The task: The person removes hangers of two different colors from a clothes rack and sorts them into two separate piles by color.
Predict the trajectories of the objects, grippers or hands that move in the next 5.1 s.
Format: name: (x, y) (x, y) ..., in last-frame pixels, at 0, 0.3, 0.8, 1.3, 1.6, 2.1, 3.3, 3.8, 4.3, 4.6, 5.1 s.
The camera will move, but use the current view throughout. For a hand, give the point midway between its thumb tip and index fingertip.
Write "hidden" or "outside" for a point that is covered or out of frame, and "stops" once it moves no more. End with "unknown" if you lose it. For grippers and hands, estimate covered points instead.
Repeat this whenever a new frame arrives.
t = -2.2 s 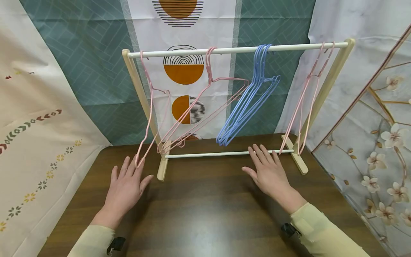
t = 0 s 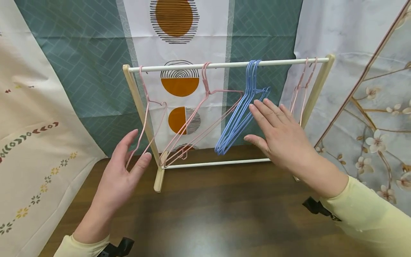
pink wire hanger with notched shoulders: (147, 126) (147, 126) (145, 124) (143, 124) (142, 124) (142, 124) (143, 116) (147, 125) (162, 135) (169, 141) (190, 152)
left hand: (141, 142) (139, 142) (135, 145) (128, 147) (125, 147) (124, 147) (118, 148) (117, 156) (132, 159) (141, 161) (162, 168)
right hand: (248, 122) (260, 101) (286, 69) (303, 55) (303, 56) (302, 61) stops

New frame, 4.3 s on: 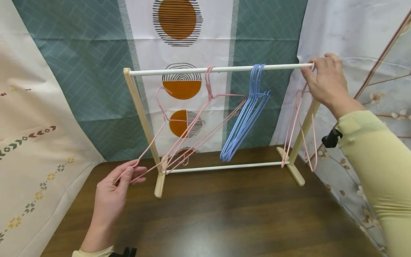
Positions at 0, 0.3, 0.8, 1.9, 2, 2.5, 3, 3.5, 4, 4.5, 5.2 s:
pink wire hanger with notched shoulders: (163, 140) (170, 146) (192, 157) (253, 181) (256, 182) (270, 188) (281, 195) (286, 196) (283, 196) (280, 198) (279, 200)
left hand: (132, 165) (142, 167) (163, 174) (216, 186) (220, 186) (237, 190) (248, 197) (250, 201) (249, 203) (245, 204) (218, 188)

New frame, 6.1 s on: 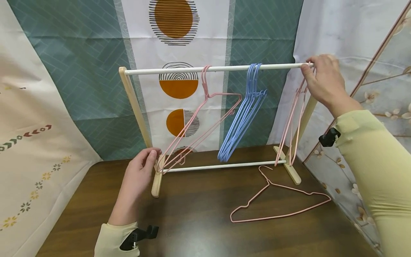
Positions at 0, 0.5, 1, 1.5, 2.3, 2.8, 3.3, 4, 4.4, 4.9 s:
pink wire hanger with small hooks: (200, 122) (200, 122) (199, 121) (194, 119) (172, 118) (160, 125) (167, 138) (183, 153) (194, 161) (207, 170)
left hand: (157, 151) (173, 141) (176, 140) (165, 135) (141, 138) (126, 149) (128, 161) (147, 169) (157, 174) (172, 180)

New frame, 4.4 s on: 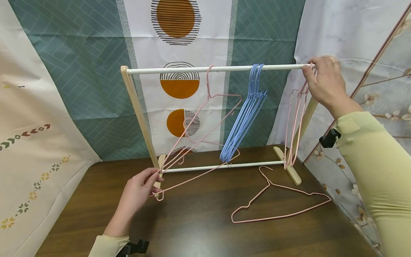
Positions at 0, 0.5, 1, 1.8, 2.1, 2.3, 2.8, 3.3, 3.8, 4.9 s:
pink wire hanger with small hooks: (195, 161) (209, 171) (235, 180) (269, 188) (275, 190) (279, 193) (278, 194) (277, 197) stops
left hand: (158, 174) (173, 180) (199, 186) (233, 193) (241, 195) (244, 198) (242, 197) (241, 203) (239, 204) (195, 176)

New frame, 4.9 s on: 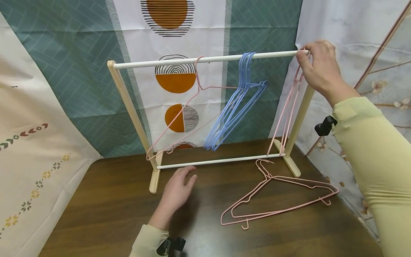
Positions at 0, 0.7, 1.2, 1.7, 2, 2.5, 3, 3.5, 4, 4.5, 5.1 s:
pink wire hanger with small hooks: (196, 114) (196, 114) (196, 114) (196, 114) (196, 114) (201, 114) (199, 110) (195, 108) (189, 114) (185, 125) (185, 134)
left hand: (194, 173) (146, 158) (146, 135) (175, 123) (180, 122) (179, 127) (176, 123) (168, 124) (161, 133) (158, 146) (159, 154)

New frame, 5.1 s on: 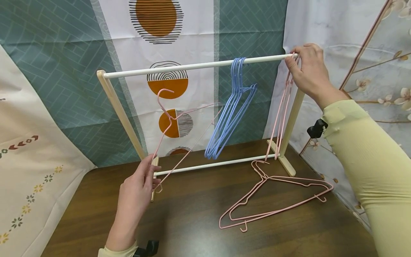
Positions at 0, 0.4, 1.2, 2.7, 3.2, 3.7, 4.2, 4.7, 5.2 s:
pink wire hanger with small hooks: (180, 140) (184, 146) (195, 155) (235, 171) (252, 176) (266, 182) (272, 187) (271, 188) (269, 181)
left hand: (154, 161) (157, 164) (170, 170) (210, 179) (225, 182) (240, 187) (245, 193) (242, 191) (242, 188)

